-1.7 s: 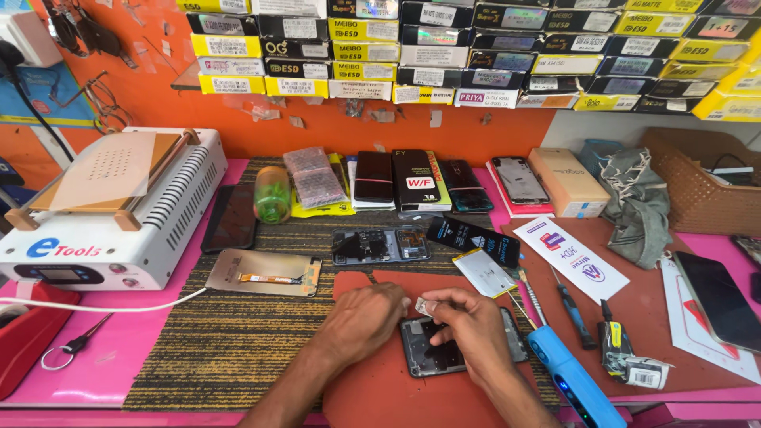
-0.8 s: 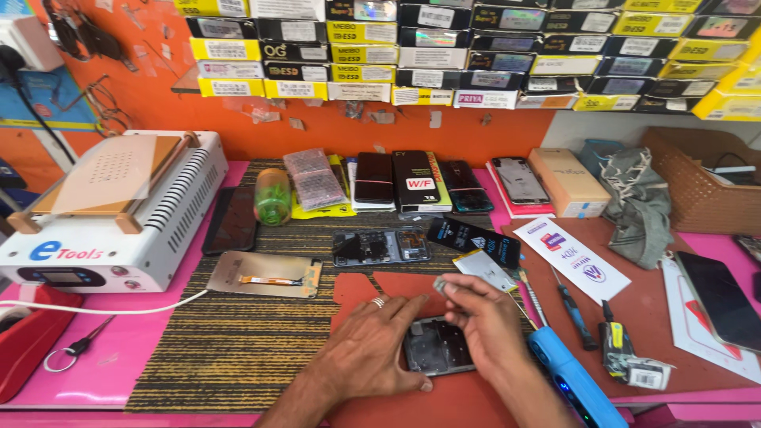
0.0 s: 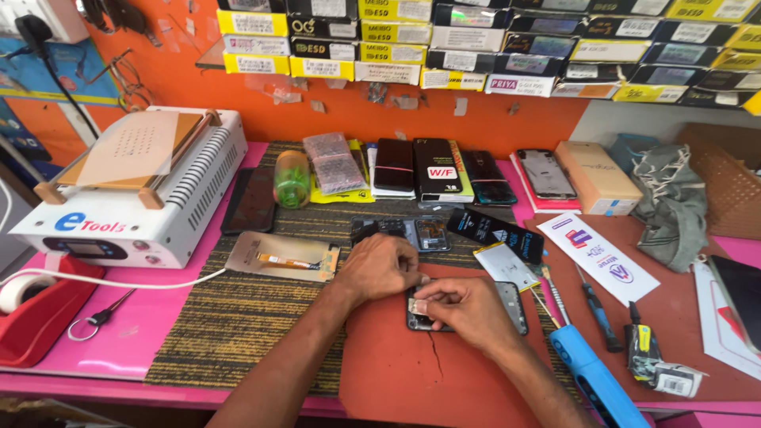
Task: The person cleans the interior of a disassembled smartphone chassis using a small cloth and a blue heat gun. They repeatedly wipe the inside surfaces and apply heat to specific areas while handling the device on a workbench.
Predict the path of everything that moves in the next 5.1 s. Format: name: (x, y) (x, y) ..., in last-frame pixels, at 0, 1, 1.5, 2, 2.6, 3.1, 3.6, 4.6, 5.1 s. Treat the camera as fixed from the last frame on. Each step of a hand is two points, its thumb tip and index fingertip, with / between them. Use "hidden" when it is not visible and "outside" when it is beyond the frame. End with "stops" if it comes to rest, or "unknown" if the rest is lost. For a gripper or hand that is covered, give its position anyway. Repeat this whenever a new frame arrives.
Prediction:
small metal scraper blade: (419, 307) (418, 323) (428, 323) (432, 319) hidden hidden hidden hidden hidden
left hand: (421, 280)/(408, 273) (421, 285)/(399, 280) (423, 286)/(398, 280) (424, 286)/(398, 280) (422, 285)/(398, 280) (425, 286)/(399, 280) (426, 290)/(398, 283) (426, 292)/(396, 284) (433, 291)/(404, 284)
right hand: (419, 306)/(416, 299) (424, 318)/(416, 316) (431, 322)/(422, 316) (439, 319)/(432, 314) (439, 324)/(431, 322) (438, 327)/(429, 326) (442, 332)/(438, 330) (474, 323)/(469, 321) (522, 304)/(512, 300)

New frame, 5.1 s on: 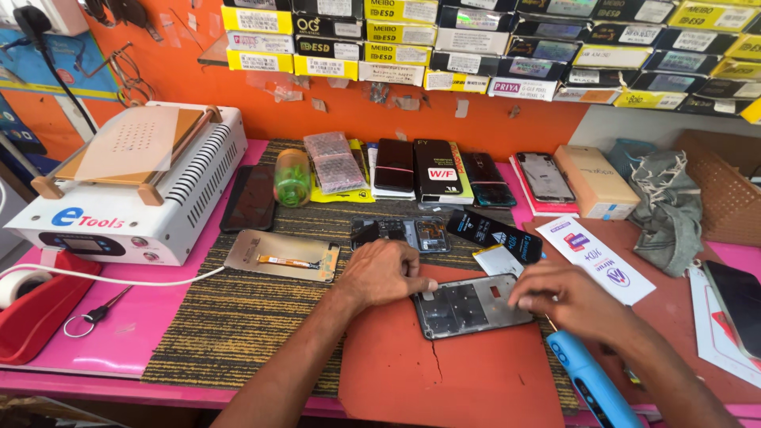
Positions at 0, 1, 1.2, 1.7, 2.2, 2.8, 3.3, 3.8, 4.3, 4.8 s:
gray smartphone chassis: (472, 306) (480, 306) (480, 306) (479, 307) (478, 307) (479, 306) (476, 305) (479, 308) (438, 319) (444, 322)
left hand: (432, 291)/(403, 283) (429, 301)/(447, 273) (429, 301)/(447, 273) (429, 302)/(446, 275) (427, 301)/(446, 274) (426, 303)/(444, 274) (426, 302)/(445, 274) (427, 303)/(443, 275) (392, 293)/(401, 284) (405, 282)/(398, 286)
right hand: (520, 305)/(511, 301) (489, 354)/(459, 339) (472, 355)/(439, 339) (455, 348)/(430, 336) (458, 346)/(432, 335) (454, 345)/(430, 336) (462, 349)/(439, 333) (471, 319)/(471, 305) (460, 319)/(460, 306) (505, 238)/(512, 208)

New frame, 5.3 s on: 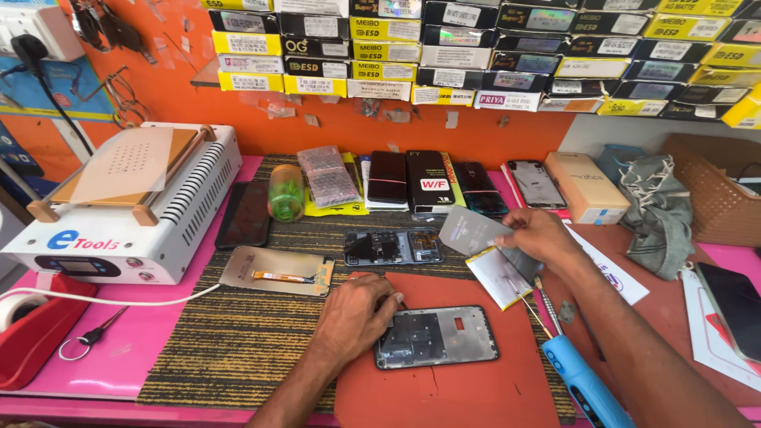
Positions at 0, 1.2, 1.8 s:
black replacement screen with silver back: (489, 243) (386, 276) (386, 277)
left hand: (398, 299)/(392, 301) (350, 252)/(405, 253) (351, 254)/(406, 256)
right hand: (500, 244)/(505, 233) (412, 335)/(416, 321) (417, 332)/(416, 315)

